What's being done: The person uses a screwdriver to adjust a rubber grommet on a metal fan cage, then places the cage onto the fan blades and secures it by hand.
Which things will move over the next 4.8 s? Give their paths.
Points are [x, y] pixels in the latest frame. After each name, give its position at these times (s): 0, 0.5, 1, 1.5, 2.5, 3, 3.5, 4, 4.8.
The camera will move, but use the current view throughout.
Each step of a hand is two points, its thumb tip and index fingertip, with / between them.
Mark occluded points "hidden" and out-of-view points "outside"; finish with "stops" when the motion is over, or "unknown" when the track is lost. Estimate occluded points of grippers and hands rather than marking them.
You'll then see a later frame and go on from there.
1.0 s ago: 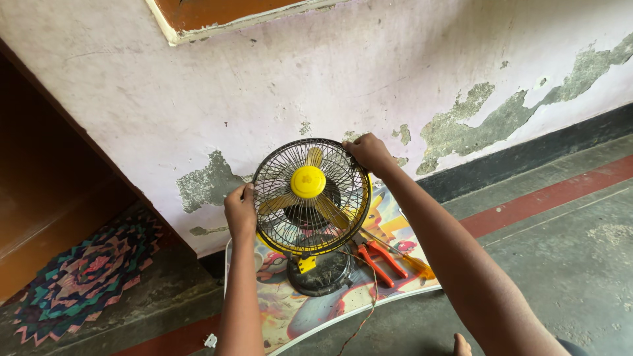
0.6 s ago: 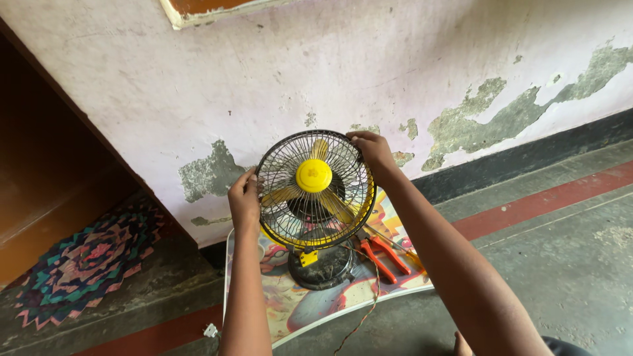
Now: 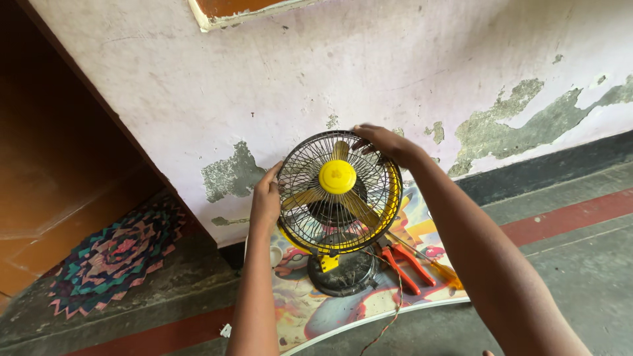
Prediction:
left hand: [274, 178]/[282, 159] [275, 176]/[280, 169] [276, 176]/[280, 178] [273, 176]/[280, 179] [261, 176]/[273, 169] [248, 190]/[264, 163] [295, 244]/[283, 231] [311, 254]/[285, 236] [322, 256]/[303, 243]
right hand: [357, 129]/[354, 133] [359, 130]/[354, 143] [358, 132]/[355, 144] [357, 132]/[354, 143] [358, 131]/[355, 140] [356, 131]/[356, 142] [353, 129]/[352, 137] [333, 133]/[343, 127] [330, 136]/[341, 135]

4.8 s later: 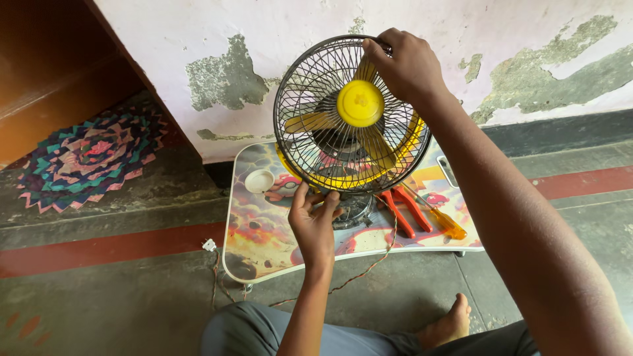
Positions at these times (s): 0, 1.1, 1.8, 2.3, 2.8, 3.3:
left hand: [334, 192]/[312, 175] [337, 191]/[312, 173] [341, 191]/[320, 174] [349, 189]/[315, 174] [338, 193]/[333, 190] [337, 192]/[335, 190]
right hand: [367, 42]/[378, 45] [360, 44]/[391, 47] [363, 46]/[388, 53] [365, 47]/[387, 44] [365, 47]/[388, 43] [365, 47]/[391, 51]

